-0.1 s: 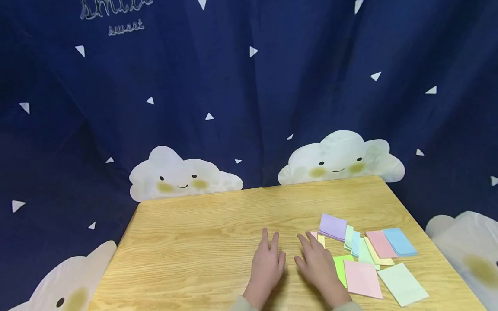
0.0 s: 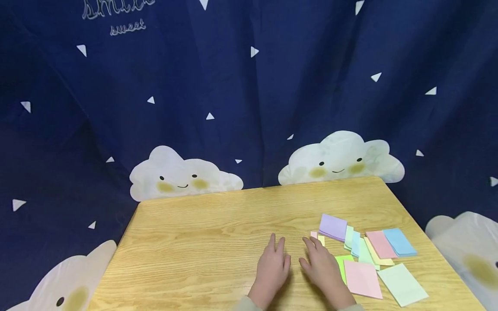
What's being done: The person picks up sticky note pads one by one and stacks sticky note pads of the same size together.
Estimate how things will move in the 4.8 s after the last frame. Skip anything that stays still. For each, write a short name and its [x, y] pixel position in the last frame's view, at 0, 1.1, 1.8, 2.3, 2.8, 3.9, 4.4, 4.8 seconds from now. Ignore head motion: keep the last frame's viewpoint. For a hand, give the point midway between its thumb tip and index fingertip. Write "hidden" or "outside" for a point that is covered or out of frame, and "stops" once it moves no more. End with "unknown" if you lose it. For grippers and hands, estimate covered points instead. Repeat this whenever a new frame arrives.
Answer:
pink square sticky note pad: [363, 279] [361, 277] [354, 279] [333, 282] [313, 281] [263, 268] [251, 266] [245, 266]
left hand: [288, 246] [346, 280] [339, 288] [321, 285] [301, 282] [251, 273] [241, 272] [235, 267]
right hand: [304, 248] [376, 282] [369, 287] [350, 288] [329, 288] [279, 271] [267, 267] [261, 268]

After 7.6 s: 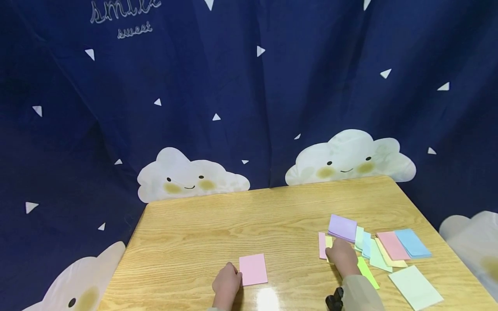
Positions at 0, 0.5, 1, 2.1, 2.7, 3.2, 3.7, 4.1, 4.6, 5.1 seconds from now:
narrow yellow sticky note pad: [329, 244] [332, 244] [330, 244] [335, 248] [332, 246] [326, 247] [321, 250] [315, 252] [307, 256] [298, 261]
right hand: [334, 254] [334, 253] [333, 254] [340, 247] [338, 244] [332, 244] [326, 246] [319, 249] [312, 253] [303, 257]

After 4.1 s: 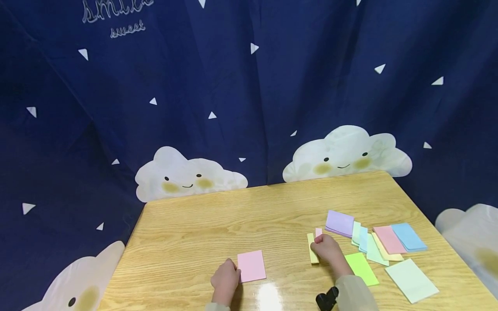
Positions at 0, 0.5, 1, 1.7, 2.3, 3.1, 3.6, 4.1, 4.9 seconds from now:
narrow yellow sticky note pad: [312, 248] [304, 252] [295, 257] [291, 258] stops
lime green square sticky note pad: [360, 269] [360, 269] [360, 269] [360, 269] [360, 269] [360, 269] [360, 269] [360, 269] [343, 264]
right hand: [317, 244] [309, 249] [300, 253] [297, 255] [297, 255] [316, 247] [338, 252] [353, 259] [365, 264]

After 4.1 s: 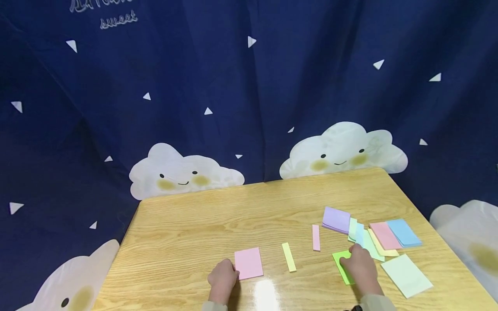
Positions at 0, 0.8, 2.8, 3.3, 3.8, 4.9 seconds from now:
right hand: [349, 255] [361, 261] unknown

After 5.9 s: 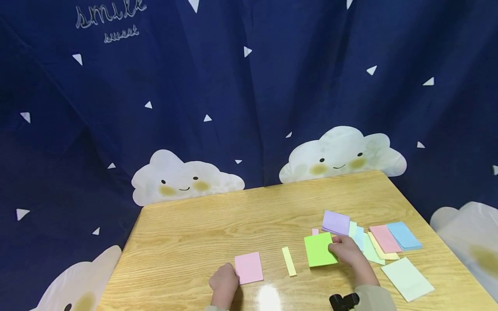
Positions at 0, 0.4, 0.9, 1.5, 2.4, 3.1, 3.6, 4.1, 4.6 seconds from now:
lime green square sticky note pad: [320, 250] [313, 248] [306, 246] [297, 245] [285, 247] [280, 248] [272, 252] [263, 260] [257, 263]
right hand: [333, 245] [327, 243] [319, 241] [310, 241] [297, 241] [292, 243] [284, 248] [275, 255] [268, 259]

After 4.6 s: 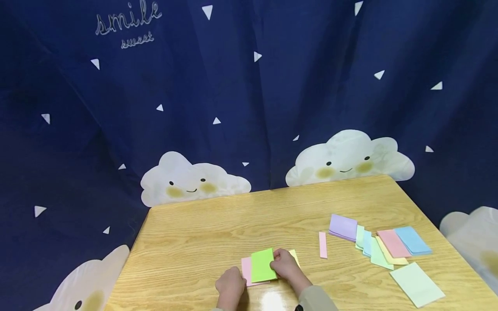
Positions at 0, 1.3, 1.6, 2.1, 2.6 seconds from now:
right hand: [275, 261] [271, 264] [278, 256] [306, 245] [330, 244]

